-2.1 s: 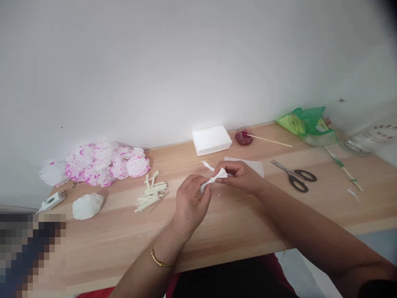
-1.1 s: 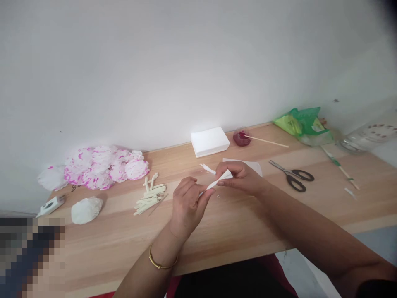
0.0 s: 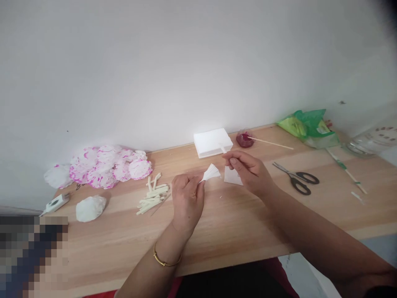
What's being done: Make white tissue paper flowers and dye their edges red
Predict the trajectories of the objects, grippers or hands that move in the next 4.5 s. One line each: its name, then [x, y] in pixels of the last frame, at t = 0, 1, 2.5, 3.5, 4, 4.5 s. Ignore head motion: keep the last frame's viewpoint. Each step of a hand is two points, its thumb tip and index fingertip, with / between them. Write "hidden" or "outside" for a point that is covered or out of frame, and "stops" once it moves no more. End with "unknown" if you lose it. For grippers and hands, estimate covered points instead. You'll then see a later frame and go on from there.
pleated white tissue paper flower: [208, 175] [213, 173] [214, 176] [215, 176] [216, 180] [221, 186]
left hand: [201, 182]/[205, 178] [208, 184]/[210, 176] [210, 184]/[210, 179] [213, 186]/[204, 171] [219, 190]/[214, 175] [215, 187]/[213, 187]
right hand: [231, 161]/[223, 158] [214, 180]/[213, 182] [213, 183]/[209, 184] [213, 180]/[210, 180] [216, 185]/[209, 180] [221, 187]/[214, 186]

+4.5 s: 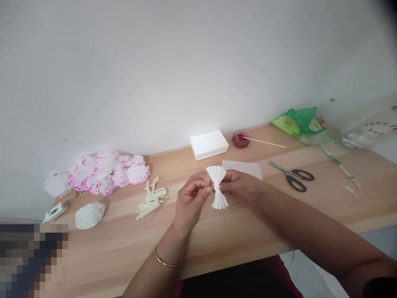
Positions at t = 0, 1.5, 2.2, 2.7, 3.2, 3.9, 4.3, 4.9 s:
pleated white tissue paper flower: [217, 187] [209, 188] [211, 186] [215, 192] [215, 194] [215, 190] [210, 185] [204, 181]
left hand: [211, 188]/[209, 189] [214, 193]/[210, 187] [207, 184]/[208, 180] [224, 202]/[221, 183] [220, 199]/[221, 200] [214, 191]/[220, 189] [209, 189]/[210, 184] [208, 187]/[209, 187]
right hand: [217, 189]/[211, 188] [211, 186]/[213, 190] [213, 186]/[209, 189] [216, 190]/[213, 195] [213, 196]/[210, 199] [213, 190]/[204, 190] [210, 184]/[208, 184] [215, 185]/[213, 184]

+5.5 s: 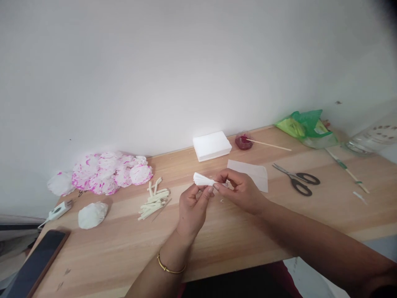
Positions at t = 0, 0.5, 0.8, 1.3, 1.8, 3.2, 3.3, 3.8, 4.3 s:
pleated white tissue paper flower: [206, 181] [205, 183] [205, 181] [213, 189] [214, 187] [215, 183] [215, 182] [215, 180] [215, 175]
left hand: [211, 188]/[212, 193] [211, 189]/[213, 189] [210, 188]/[212, 191] [214, 190]/[213, 197] [214, 192]/[214, 201] [212, 191]/[213, 198] [211, 190]/[214, 195] [212, 187]/[215, 192] [206, 185]/[210, 185]
right hand: [217, 185]/[217, 186] [216, 186]/[216, 187] [216, 185]/[215, 186] [218, 193]/[211, 185] [216, 195]/[219, 183] [215, 191]/[211, 187] [215, 189]/[211, 184] [214, 185]/[211, 179] [212, 178]/[216, 181]

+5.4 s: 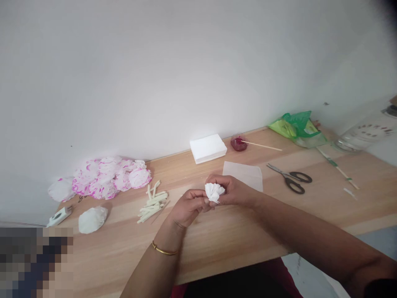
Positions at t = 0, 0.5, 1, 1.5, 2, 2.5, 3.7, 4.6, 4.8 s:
pleated white tissue paper flower: [213, 192] [214, 179] [200, 177] [213, 182] [215, 177] [207, 179] [214, 174] [214, 178] [214, 181]
left hand: [211, 201]/[214, 202] [207, 191]/[212, 191] [202, 184]/[202, 189] [210, 188]/[212, 195] [206, 189]/[211, 188] [205, 186]/[206, 192] [208, 189]/[210, 187] [212, 191]/[210, 196] [213, 193]/[210, 197]
right hand: [213, 206]/[211, 195] [207, 187]/[215, 186] [216, 171]/[209, 179] [209, 191]/[211, 187] [207, 182]/[214, 184] [209, 196]/[206, 186] [210, 180]/[212, 178] [209, 188]/[213, 183] [210, 189]/[213, 185]

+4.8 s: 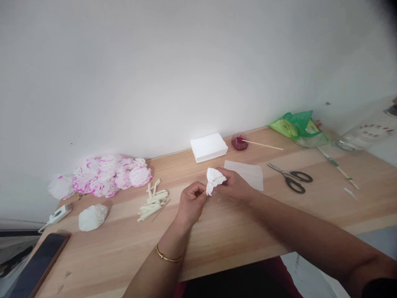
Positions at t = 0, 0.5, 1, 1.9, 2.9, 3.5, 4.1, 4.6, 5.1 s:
pleated white tissue paper flower: [214, 180] [217, 189] [213, 183] [211, 179] [213, 180] [209, 178] [215, 184] [216, 184] [212, 174]
left hand: [213, 192]/[210, 195] [213, 190]/[219, 187] [208, 189]/[213, 189] [208, 188]/[214, 184] [209, 189]/[212, 195] [206, 185]/[210, 190] [211, 188]/[214, 194] [213, 189]/[217, 192] [201, 180]/[208, 179]
right hand: [211, 188]/[213, 184] [211, 192]/[214, 190] [219, 197]/[208, 174] [210, 186]/[209, 184] [209, 189]/[209, 173] [209, 187]/[208, 181] [209, 184]/[213, 186] [211, 178]/[217, 184] [211, 180]/[210, 176]

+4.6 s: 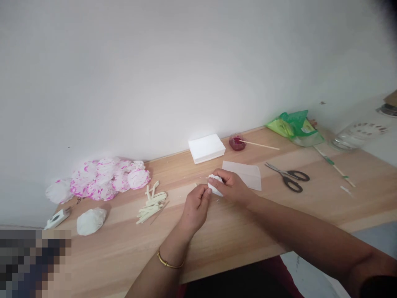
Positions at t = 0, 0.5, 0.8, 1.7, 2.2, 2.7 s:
pleated white tissue paper flower: [215, 185] [210, 175] [209, 176] [207, 182] [206, 180] [207, 178]
left hand: [212, 190]/[216, 192] [199, 182]/[206, 180] [197, 181]/[197, 176] [201, 184]/[208, 187] [202, 185]/[207, 186] [206, 188]/[209, 189]
right hand: [210, 179]/[216, 185] [210, 181]/[208, 177] [210, 180]/[209, 176] [210, 184]/[210, 179] [215, 182]/[214, 180] [212, 187]/[213, 189]

